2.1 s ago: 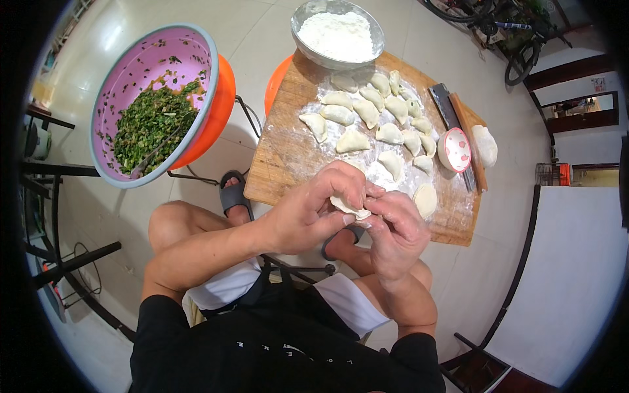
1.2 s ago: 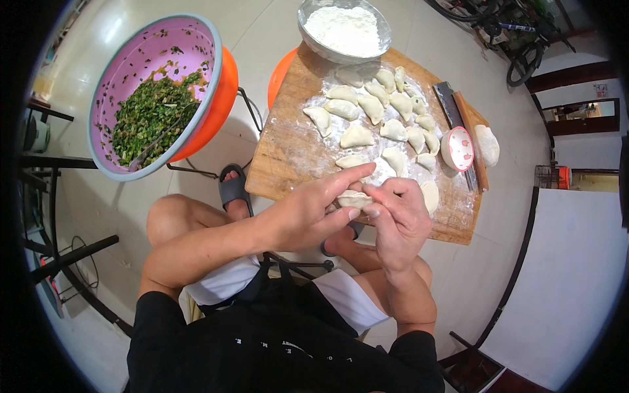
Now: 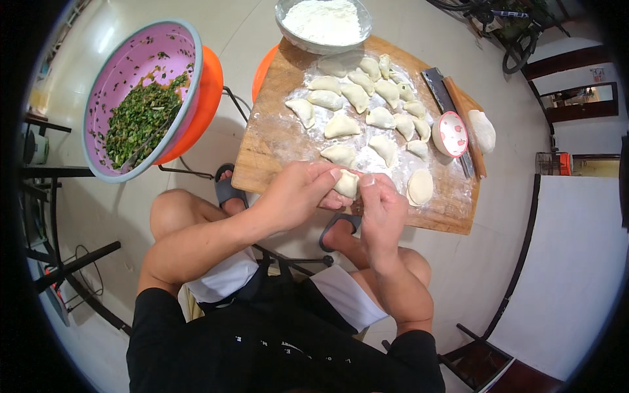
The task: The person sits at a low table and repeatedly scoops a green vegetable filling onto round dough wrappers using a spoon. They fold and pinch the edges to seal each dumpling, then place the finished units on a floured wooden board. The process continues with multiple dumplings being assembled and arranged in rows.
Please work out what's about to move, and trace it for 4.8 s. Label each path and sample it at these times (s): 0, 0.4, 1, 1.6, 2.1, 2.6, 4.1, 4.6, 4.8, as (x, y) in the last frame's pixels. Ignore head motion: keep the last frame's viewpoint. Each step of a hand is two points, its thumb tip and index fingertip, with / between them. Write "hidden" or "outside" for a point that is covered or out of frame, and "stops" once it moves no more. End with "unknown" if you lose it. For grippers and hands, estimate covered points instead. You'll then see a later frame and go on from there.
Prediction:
folded dumpling: (345, 183) (354, 173) (371, 164) (388, 179) (388, 179) hidden hidden hidden hidden
stack of round dough wrappers: (421, 187) (421, 187) (421, 187) (421, 187) (416, 187) (417, 193) (453, 173) (460, 180) (460, 180)
left hand: (341, 175)/(350, 174) (356, 187)/(358, 170) (367, 178)/(377, 161) (383, 150)/(383, 134) (395, 160)/(396, 144) (414, 174)/(414, 166) (452, 161)/(446, 157) (460, 174)/(456, 160) (460, 175)/(456, 162)
right hand: (360, 180)/(355, 176) (445, 175)/(445, 166) (386, 153)/(392, 133) (422, 183)/(423, 170) (420, 187)/(427, 173) (420, 185)/(424, 173) (449, 174)/(451, 163) (462, 178)/(462, 168) (461, 178)/(458, 170)

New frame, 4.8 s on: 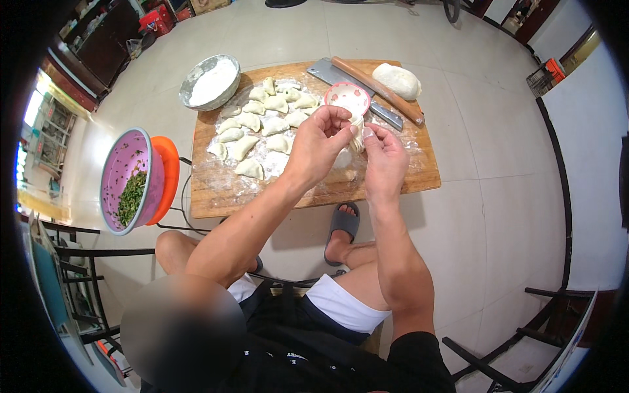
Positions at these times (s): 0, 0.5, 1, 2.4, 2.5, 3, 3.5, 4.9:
stack of round dough wrappers: (357, 134) (352, 131) (351, 136) (346, 137) (343, 136) (342, 140) (333, 139) (333, 139)
round dough wrapper: hidden hidden hidden hidden hidden hidden (352, 140) (384, 156)
left hand: (354, 130)/(348, 120) (353, 131)/(347, 121) (348, 126)/(339, 116) (347, 138)/(339, 117) (350, 144)/(342, 125) (341, 140)/(336, 125) (340, 142)/(338, 135) (315, 136)/(323, 132)
right hand: (366, 132)/(365, 128) (368, 132)/(368, 129) (362, 136)/(364, 132) (363, 136)/(358, 133) (361, 136)/(356, 134) (365, 134)/(359, 133) (358, 134)/(357, 135) (339, 153)/(346, 136)

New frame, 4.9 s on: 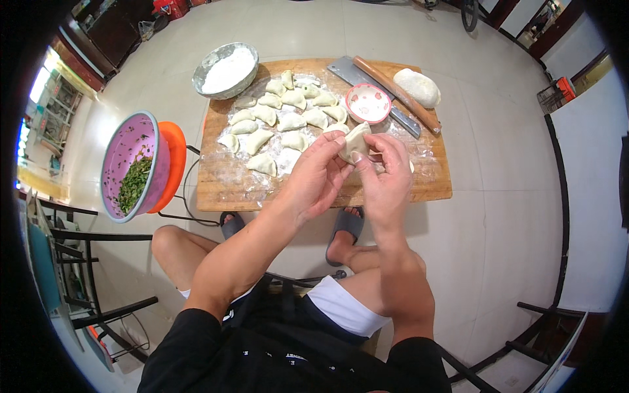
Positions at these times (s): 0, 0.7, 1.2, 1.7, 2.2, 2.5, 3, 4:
stack of round dough wrappers: (355, 142) (354, 140) (360, 140) (361, 140) (351, 141) (347, 147) (342, 152) (319, 147)
round dough wrapper: hidden hidden hidden hidden (362, 155) (363, 151) (368, 156) (352, 167)
left hand: (337, 137)/(345, 134) (345, 136)/(346, 134) (357, 147)/(348, 138) (356, 147)/(347, 138) (354, 149)/(350, 140) (349, 148)/(347, 142) (338, 146)/(340, 139) (294, 140)/(309, 134)
right hand: (359, 158)/(368, 140) (355, 157)/(368, 141) (368, 152)/(373, 141) (370, 146)/(369, 141) (373, 150)/(371, 149) (363, 151)/(364, 147) (379, 147)/(374, 147) (354, 174)/(353, 160)

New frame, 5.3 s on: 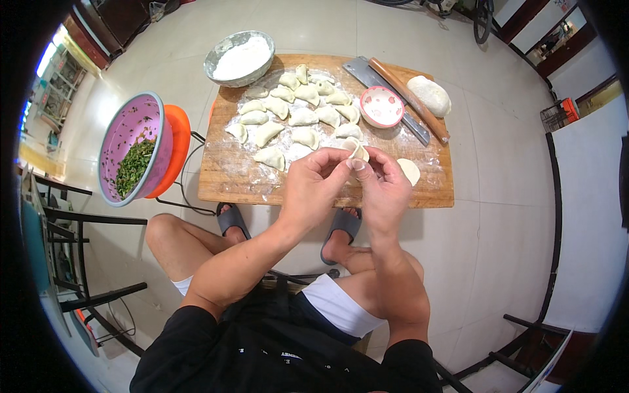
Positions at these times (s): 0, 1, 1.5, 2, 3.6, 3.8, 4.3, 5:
stack of round dough wrappers: (356, 152) (352, 160) (348, 164) (357, 160) (237, 168) (255, 165) (272, 168) (280, 166)
round dough wrapper: hidden hidden hidden (336, 155) (238, 177) stops
left hand: (353, 162)/(354, 159) (344, 160)/(343, 162) (343, 154)/(342, 154) (339, 159)/(337, 157) (225, 167)/(234, 163) (238, 167)/(248, 166) (270, 179)/(272, 167) (271, 170)/(286, 168)
right hand: (364, 159)/(367, 149) (369, 154)/(363, 150) (361, 157)/(361, 154) (356, 155)/(357, 153) (239, 198)/(242, 166) (260, 193)/(262, 166) (279, 175)/(285, 157) (281, 179)/(290, 161)

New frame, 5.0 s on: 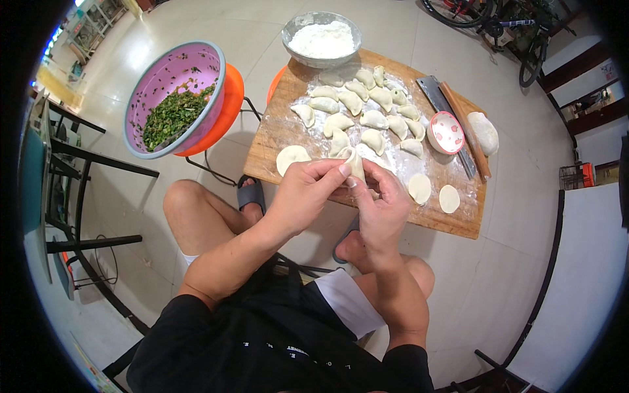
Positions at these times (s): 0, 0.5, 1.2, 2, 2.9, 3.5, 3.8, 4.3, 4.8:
stack of round dough wrappers: (353, 165) (355, 173) (354, 177) (354, 171) (362, 175) (352, 170) (341, 163) (362, 180) (385, 182)
round dough wrapper: hidden hidden hidden hidden hidden (373, 173) (385, 180) (469, 192) (472, 195)
left hand: (346, 167)/(357, 168) (349, 179)/(351, 168) (344, 176)/(349, 168) (343, 168)/(346, 162) (353, 189)/(352, 179) (353, 177)/(348, 171) (331, 153)/(338, 151) (340, 163)/(360, 159) (377, 175)/(390, 167)
right hand: (351, 178)/(362, 162) (365, 176)/(368, 169) (370, 173)/(367, 167) (366, 172)/(360, 167) (378, 170)/(374, 168) (385, 166)/(382, 164) (394, 164)/(396, 161) (477, 185)/(477, 181) (395, 185)/(399, 177)

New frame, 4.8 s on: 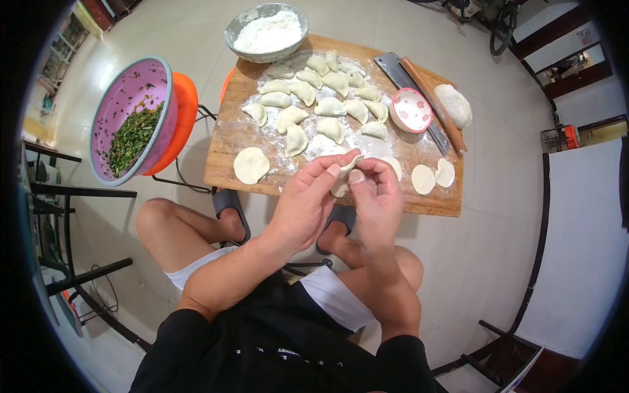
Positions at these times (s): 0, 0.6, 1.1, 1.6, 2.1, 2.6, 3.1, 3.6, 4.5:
left hand: (334, 167)/(349, 156) (326, 159)/(330, 158) (335, 173)/(332, 165) (336, 177)/(330, 164) (332, 173)/(326, 161) (335, 177)/(331, 174) (337, 182)/(332, 181) (335, 178)/(329, 178) (333, 179)/(327, 181)
right hand: (357, 174)/(361, 165) (340, 182)/(344, 175) (341, 174)/(343, 167) (352, 172)/(349, 164) (353, 173)/(357, 161) (340, 172)/(340, 168) (354, 168)/(352, 168) stops

